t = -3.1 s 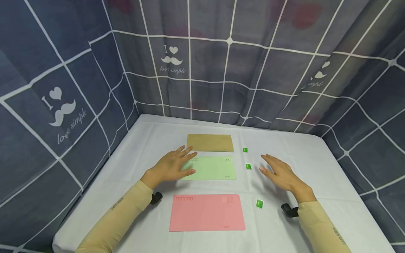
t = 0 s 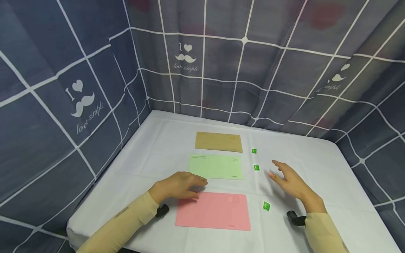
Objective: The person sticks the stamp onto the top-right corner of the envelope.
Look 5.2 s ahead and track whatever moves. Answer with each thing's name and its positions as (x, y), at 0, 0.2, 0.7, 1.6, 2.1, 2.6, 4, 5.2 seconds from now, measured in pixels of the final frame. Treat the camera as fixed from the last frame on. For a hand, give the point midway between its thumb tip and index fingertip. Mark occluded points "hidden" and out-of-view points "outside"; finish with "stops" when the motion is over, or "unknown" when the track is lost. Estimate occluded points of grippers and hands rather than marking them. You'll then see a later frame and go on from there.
left hand: (201, 194) (200, 196) (198, 198) (197, 202) stops
right hand: (271, 168) (270, 168) (269, 169) (269, 172) (268, 175) (267, 179) (269, 188) (269, 195)

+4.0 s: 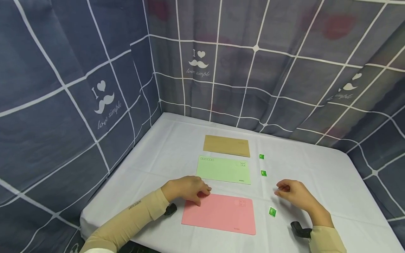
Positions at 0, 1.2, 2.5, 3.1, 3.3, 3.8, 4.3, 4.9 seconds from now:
right hand: (276, 193) (276, 199) (276, 207) (277, 209) (277, 209) (277, 209) (276, 210) (276, 213)

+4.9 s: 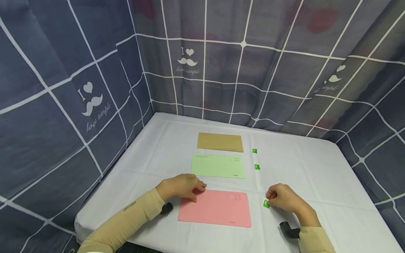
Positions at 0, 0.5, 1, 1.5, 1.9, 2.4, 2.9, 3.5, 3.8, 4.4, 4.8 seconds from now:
green postage stamp: (266, 204) (266, 204) (266, 204) (266, 204) (266, 204) (265, 202) (262, 198) (257, 197) (256, 197) stops
right hand: (269, 205) (269, 205) (268, 205) (267, 203) (267, 203) (266, 202) (263, 198) (258, 196) (257, 196) stops

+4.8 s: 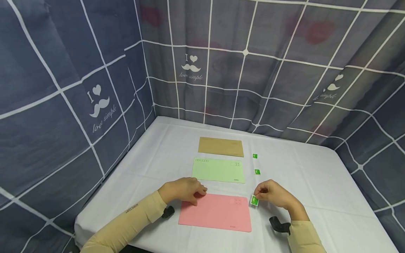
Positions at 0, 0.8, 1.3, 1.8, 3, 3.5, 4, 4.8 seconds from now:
green postage stamp: (254, 201) (253, 200) (250, 200) (250, 199) (246, 198) (244, 198) stops
right hand: (255, 200) (253, 199) (251, 198) (251, 198) (248, 197) (246, 197) stops

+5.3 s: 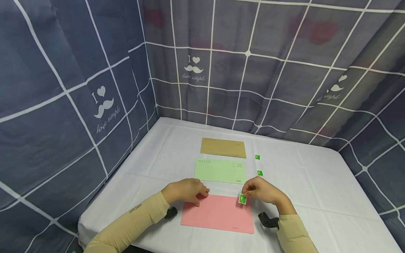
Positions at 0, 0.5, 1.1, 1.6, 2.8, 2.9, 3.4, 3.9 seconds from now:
right hand: (244, 198) (242, 198) (241, 198) (238, 198) (238, 199) stops

